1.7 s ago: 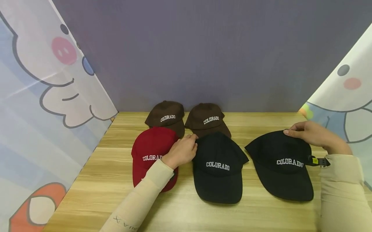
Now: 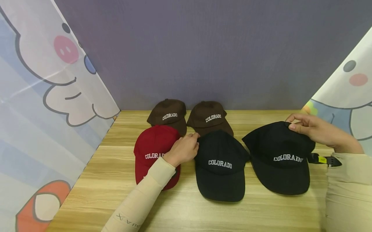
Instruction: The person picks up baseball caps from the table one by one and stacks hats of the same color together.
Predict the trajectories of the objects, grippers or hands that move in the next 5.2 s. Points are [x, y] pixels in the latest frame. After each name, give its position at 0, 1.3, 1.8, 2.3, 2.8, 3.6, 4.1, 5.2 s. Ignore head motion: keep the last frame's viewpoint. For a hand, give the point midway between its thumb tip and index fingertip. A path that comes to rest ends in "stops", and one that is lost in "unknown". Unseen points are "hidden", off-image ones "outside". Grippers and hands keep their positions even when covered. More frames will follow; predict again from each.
black Colorado baseball cap: [280, 157] [270, 153] [260, 154] [250, 157] [249, 159] [238, 161] [233, 165] [226, 164]
right hand: [293, 127] [288, 123] [276, 124] [264, 128] [265, 127] [252, 129] [246, 131] [238, 133]

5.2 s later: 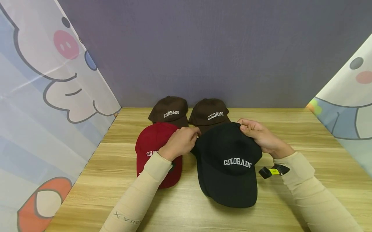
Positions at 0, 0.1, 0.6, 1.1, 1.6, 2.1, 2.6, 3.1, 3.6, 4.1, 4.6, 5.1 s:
black Colorado baseball cap: [229, 163] [229, 163] [226, 164] [225, 163] [224, 163] [224, 164] [224, 164] [225, 166] [225, 166] [225, 166] [224, 166] [222, 166]
left hand: [199, 137] [200, 136] [203, 141] [201, 144] [200, 145] [199, 146] [199, 146] [198, 149] [198, 149] [207, 138] [218, 145] [218, 146]
right hand: [241, 131] [241, 131] [237, 133] [236, 134] [234, 131] [233, 135] [233, 138] [231, 137] [232, 142] [231, 141] [228, 142] [225, 142]

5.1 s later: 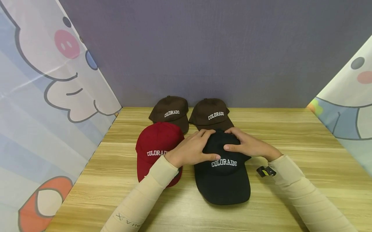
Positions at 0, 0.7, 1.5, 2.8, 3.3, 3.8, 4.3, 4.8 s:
brown Colorado baseball cap: [210, 114] [210, 114] [210, 114] [213, 113] [214, 114] [216, 114] [220, 115] [229, 117]
left hand: [219, 146] [217, 145] [217, 145] [217, 146] [217, 145] [219, 143] [222, 156] [221, 157]
right hand: [225, 142] [230, 132] [230, 133] [229, 132] [230, 132] [230, 132] [233, 132] [240, 134]

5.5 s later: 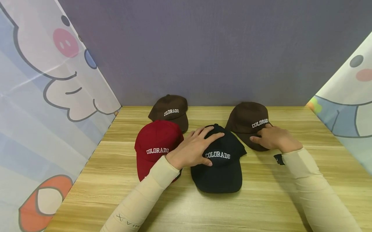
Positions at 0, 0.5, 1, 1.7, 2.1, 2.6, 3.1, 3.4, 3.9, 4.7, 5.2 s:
brown Colorado baseball cap: [249, 125] [256, 130] [258, 132] [260, 132] [261, 134] [264, 138] [268, 146] stops
right hand: [258, 138] [264, 141] [266, 146] [263, 123] [264, 122] [268, 126] [275, 133] [278, 133] [295, 125] [293, 132] [294, 137]

